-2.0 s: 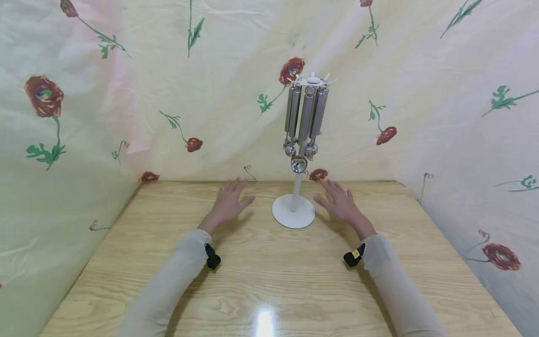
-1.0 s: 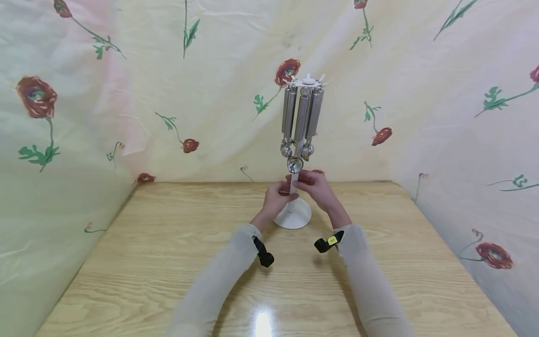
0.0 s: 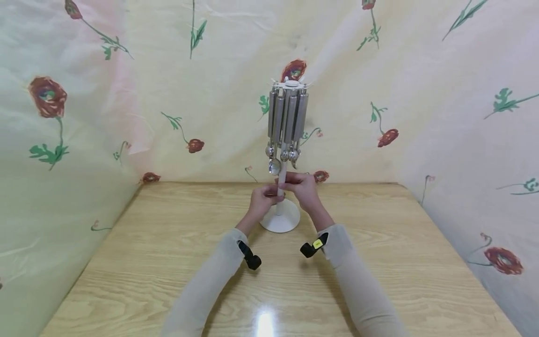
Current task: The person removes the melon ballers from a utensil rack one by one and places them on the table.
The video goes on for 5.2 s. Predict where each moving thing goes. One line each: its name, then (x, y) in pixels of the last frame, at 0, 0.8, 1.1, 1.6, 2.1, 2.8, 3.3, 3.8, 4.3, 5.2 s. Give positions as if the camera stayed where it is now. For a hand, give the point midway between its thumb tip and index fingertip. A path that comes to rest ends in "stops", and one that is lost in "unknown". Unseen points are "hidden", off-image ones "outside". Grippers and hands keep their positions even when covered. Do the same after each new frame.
white utensil rack: (285, 156) (252, 154) (244, 153) (236, 152) stops
large steel scoop: (299, 129) (267, 125) (258, 126) (251, 126) stops
steel melon baller: (294, 124) (260, 119) (251, 119) (243, 120) (239, 121) stops
steel melon baller: hidden (250, 119) (241, 120) (231, 120) stops
left hand: (292, 193) (262, 191) (254, 190) (247, 189) stops
right hand: (288, 179) (257, 176) (249, 176) (242, 175) (242, 176) (244, 179) (255, 173) (265, 134) (256, 127) (253, 126)

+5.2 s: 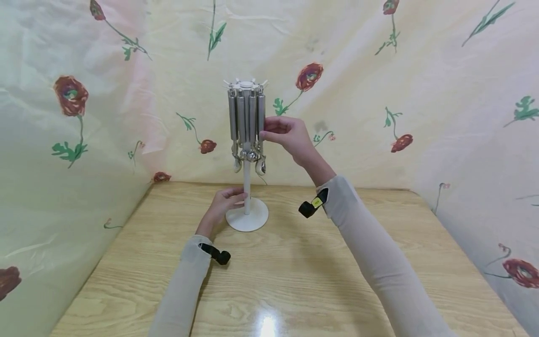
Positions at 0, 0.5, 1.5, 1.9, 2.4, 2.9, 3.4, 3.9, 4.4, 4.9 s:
large steel scoop: (262, 130) (274, 127) (289, 185) (286, 199) (283, 208) (279, 213) (278, 215) stops
right hand: (269, 128) (282, 124) (297, 178) (295, 192) (290, 200) (287, 204) (286, 206) (286, 207) (286, 207) (286, 197)

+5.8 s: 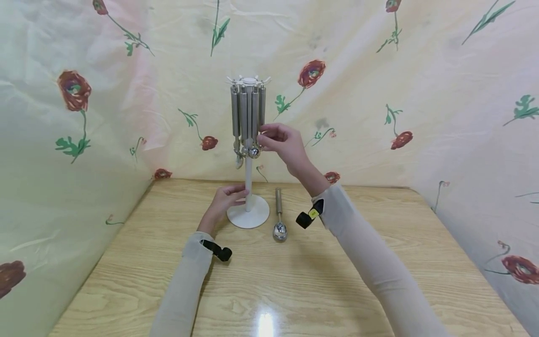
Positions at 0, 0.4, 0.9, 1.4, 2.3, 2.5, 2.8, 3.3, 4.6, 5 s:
steel melon baller: (255, 121) (255, 121) (255, 121) (255, 121) (259, 122) (264, 125) (274, 138) (288, 163) (290, 206) (289, 208)
right hand: (268, 134) (266, 128) (262, 129) (263, 131) (266, 130) (271, 134) (281, 145) (295, 168) (299, 206) (297, 209)

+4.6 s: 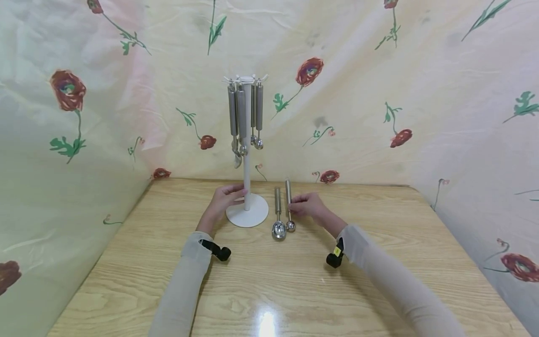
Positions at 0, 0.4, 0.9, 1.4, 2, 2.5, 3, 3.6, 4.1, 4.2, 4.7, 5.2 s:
right hand: (298, 205) (297, 208) (296, 208) (295, 208) (293, 211) (294, 209) (294, 208) (287, 178) (276, 137) (275, 131) (271, 121) (267, 126)

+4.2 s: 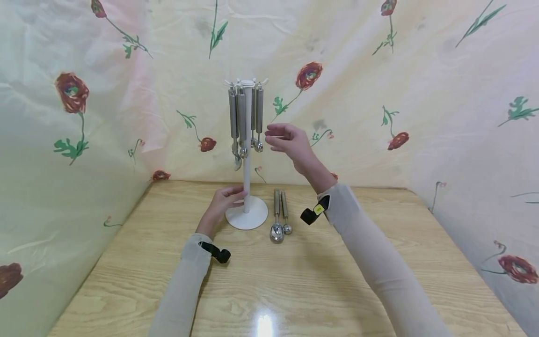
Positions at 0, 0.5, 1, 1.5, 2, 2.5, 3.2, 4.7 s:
steel melon baller: (259, 117) (259, 117) (259, 119) (259, 120) (260, 121) (264, 116) (283, 124) (298, 201)
right hand: (276, 133) (271, 123) (268, 128) (267, 130) (268, 129) (272, 124) (290, 132) (308, 203)

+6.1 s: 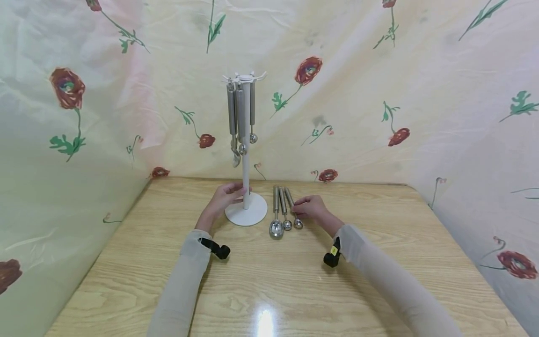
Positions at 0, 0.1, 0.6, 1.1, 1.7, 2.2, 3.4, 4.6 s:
steel melon baller: (241, 117) (241, 117) (241, 117) (241, 117) (241, 117) (241, 117) (239, 119) (251, 124)
right hand: (301, 207) (301, 207) (300, 209) (301, 208) (302, 204) (285, 170) (245, 131) (257, 134)

